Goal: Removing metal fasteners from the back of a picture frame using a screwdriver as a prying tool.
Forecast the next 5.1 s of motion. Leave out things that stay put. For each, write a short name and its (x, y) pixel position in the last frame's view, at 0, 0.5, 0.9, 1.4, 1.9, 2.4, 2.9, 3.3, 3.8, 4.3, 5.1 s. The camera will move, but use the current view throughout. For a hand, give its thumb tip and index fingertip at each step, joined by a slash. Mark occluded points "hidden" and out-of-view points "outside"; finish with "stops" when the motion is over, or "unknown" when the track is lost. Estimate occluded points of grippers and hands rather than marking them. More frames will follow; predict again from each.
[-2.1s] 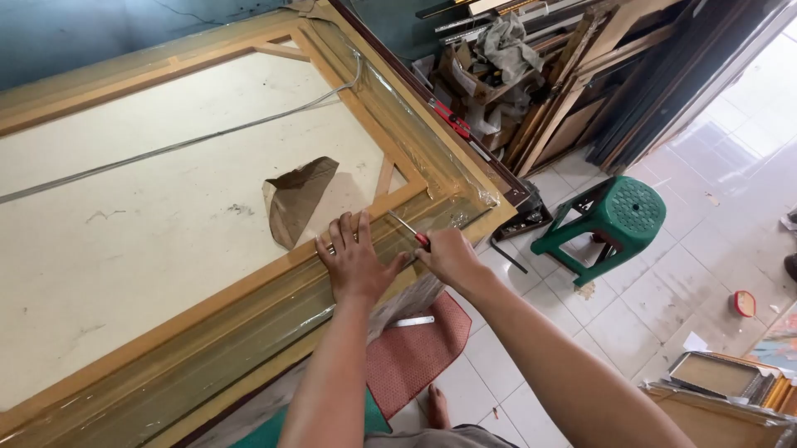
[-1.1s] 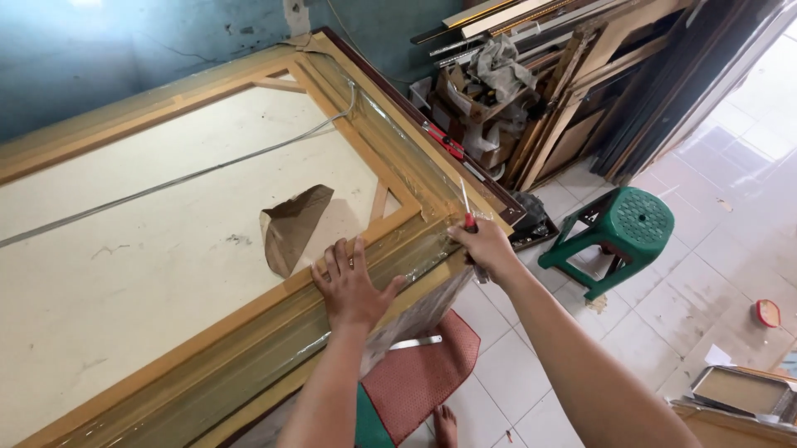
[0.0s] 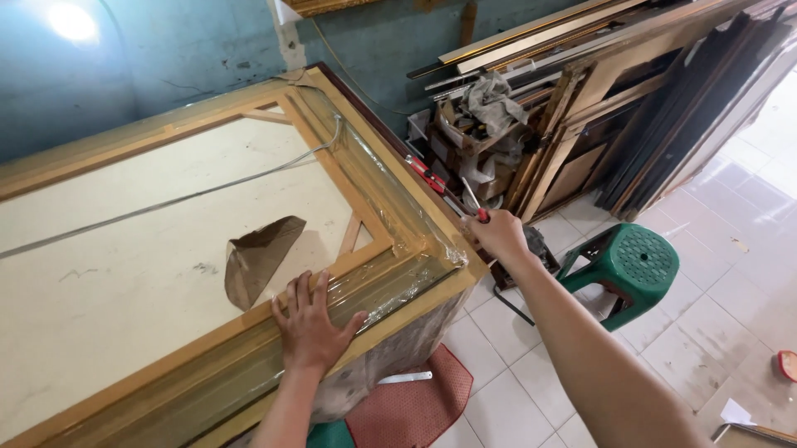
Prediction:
red-handled screwdriver: (481, 213) (384, 306) (393, 288) (372, 351) (352, 368) (347, 359) (341, 360) (332, 352) (320, 374) (344, 369) (354, 320)
left hand: (367, 311)/(327, 273) (313, 371)/(312, 351) (304, 371)/(303, 363) (310, 362)/(264, 291) (309, 362)/(262, 291) (309, 366)/(262, 295) (312, 365)/(265, 293) (311, 360)/(265, 294) (307, 364)/(265, 294) stops
right hand: (465, 217)/(480, 235) (387, 316)/(386, 309) (377, 318)/(384, 301) (375, 373)/(374, 348) (344, 385)/(345, 354) (335, 384)/(342, 351) (334, 387)/(345, 351) (311, 403)/(331, 353) (292, 397)/(322, 347) (324, 392)/(338, 363) (354, 328)/(362, 322)

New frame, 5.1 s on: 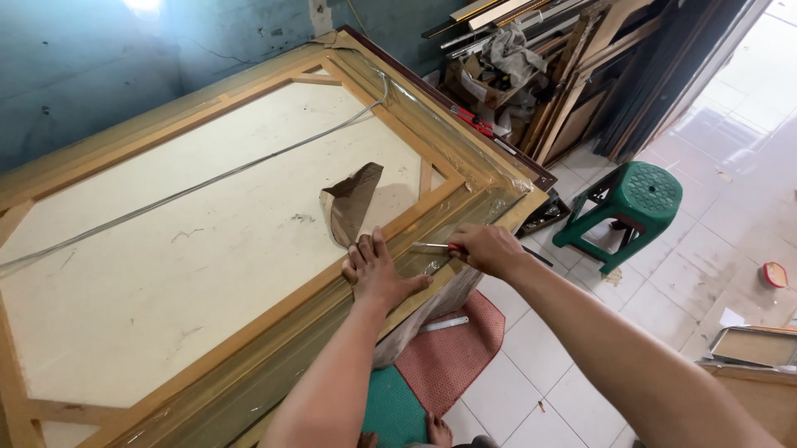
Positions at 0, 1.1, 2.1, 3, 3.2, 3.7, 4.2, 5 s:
right hand: (452, 254)/(457, 249) (445, 254)/(456, 250) (452, 257)/(453, 254) (451, 259)/(463, 254) (462, 257)/(465, 249) (449, 264)/(460, 257) (446, 259)/(459, 258) (449, 264)/(462, 264)

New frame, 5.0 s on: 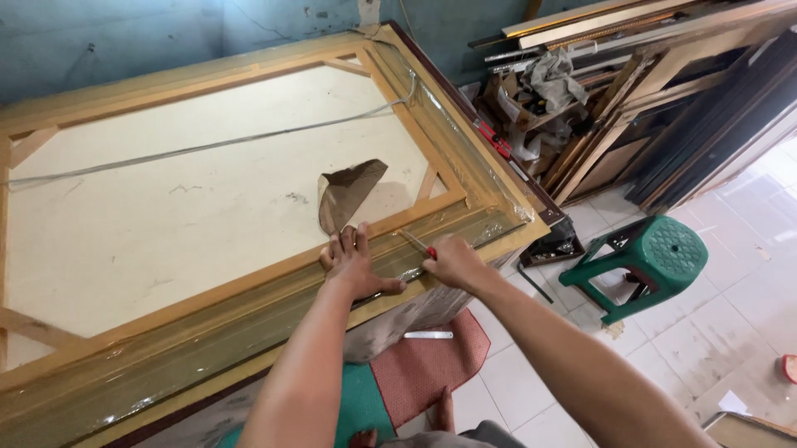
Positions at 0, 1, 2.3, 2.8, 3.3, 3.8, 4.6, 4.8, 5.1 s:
red-handled screwdriver: (428, 250) (428, 254) (444, 233) (462, 227) (564, 192) (550, 178) (563, 186) (511, 208) (440, 273)
left hand: (408, 290)/(363, 227) (405, 290)/(360, 226) (406, 290)/(362, 228) (408, 274)/(362, 227) (399, 261)/(364, 227) (394, 259)/(363, 225) (394, 256)/(364, 224) (396, 258)/(364, 225) (400, 271)/(362, 226)
right hand: (427, 273)/(441, 276) (422, 270)/(436, 269) (432, 251)/(443, 263) (447, 246)/(452, 240) (550, 198)/(548, 197) (541, 185)/(538, 182) (553, 191)/(553, 196) (508, 227)/(508, 209) (444, 285)/(429, 265)

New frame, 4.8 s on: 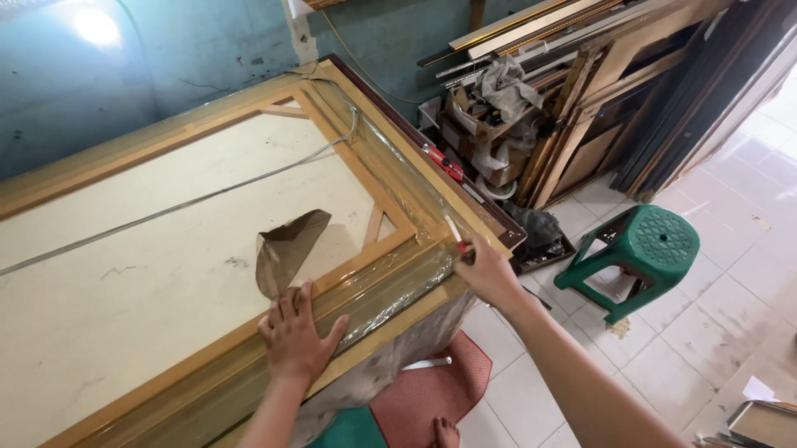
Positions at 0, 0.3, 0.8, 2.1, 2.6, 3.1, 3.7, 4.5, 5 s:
red-handled screwdriver: (461, 245) (387, 334) (378, 351) (377, 351) (375, 347) (368, 349) (373, 349) (362, 350) (358, 355)
left hand: (346, 317)/(309, 286) (351, 331)/(306, 287) (348, 334)/(304, 289) (337, 315)/(305, 286) stops
right hand: (459, 268)/(459, 246) (390, 350)/(377, 325) (385, 370)/(372, 348) (376, 367)/(371, 345) (384, 375)/(376, 348) (381, 380)/(370, 350) (372, 371)/(373, 346) (377, 375)/(366, 357) (357, 383)/(359, 356)

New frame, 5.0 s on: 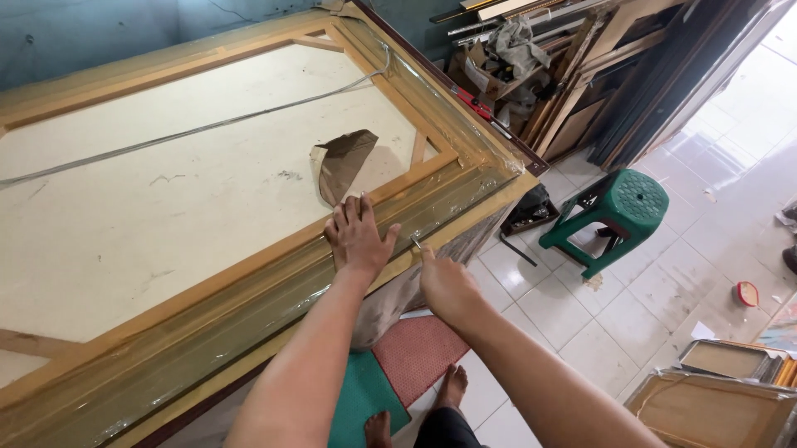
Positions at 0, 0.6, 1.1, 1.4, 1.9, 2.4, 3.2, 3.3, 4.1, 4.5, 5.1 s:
red-handled screwdriver: (423, 253) (424, 264) (421, 252) (438, 257) (431, 218) (417, 219) (419, 220) (428, 212) (409, 222) (419, 145) (560, 149)
left hand: (399, 228)/(365, 200) (399, 229)/(364, 200) (405, 238)/(364, 197) (405, 240)/(364, 198) (394, 226)/(363, 195) (392, 226)/(364, 193) (391, 228)/(363, 194) (392, 226)/(363, 194) (394, 230)/(366, 195) (401, 228)/(367, 197) (417, 233)/(370, 197)
right hand: (427, 272)/(421, 257) (415, 278)/(416, 270) (410, 264)/(415, 262) (427, 266)/(437, 276) (425, 242)/(430, 238) (409, 233)/(418, 235) (419, 239)/(428, 234) (421, 236)/(428, 228) (408, 240)/(423, 240) (412, 165)/(416, 173) (540, 153)/(542, 161)

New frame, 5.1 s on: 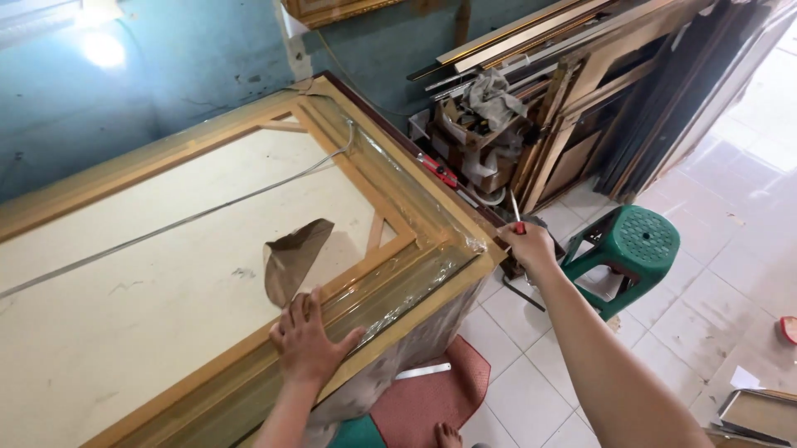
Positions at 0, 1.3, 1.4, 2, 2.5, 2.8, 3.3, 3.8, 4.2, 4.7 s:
red-handled screwdriver: (519, 224) (409, 293) (382, 333) (360, 352) (323, 396) (324, 390) (317, 385) (312, 381) (300, 401) (316, 372)
left hand: (366, 331)/(318, 292) (348, 326)/(319, 295) (327, 339)/(306, 308) (293, 383)/(256, 339) (289, 376)/(251, 337) (290, 376)/(252, 336) (289, 378)/(253, 335) (284, 383)/(245, 338) stops
right hand: (498, 229)/(502, 237) (404, 311)/(405, 306) (376, 340)/(369, 322) (347, 371)/(357, 361) (321, 418)/(318, 393) (328, 419)/(323, 396) (316, 394)/(314, 381) (302, 391)/(308, 377) (294, 413)/(301, 396) (313, 387)/(321, 374)

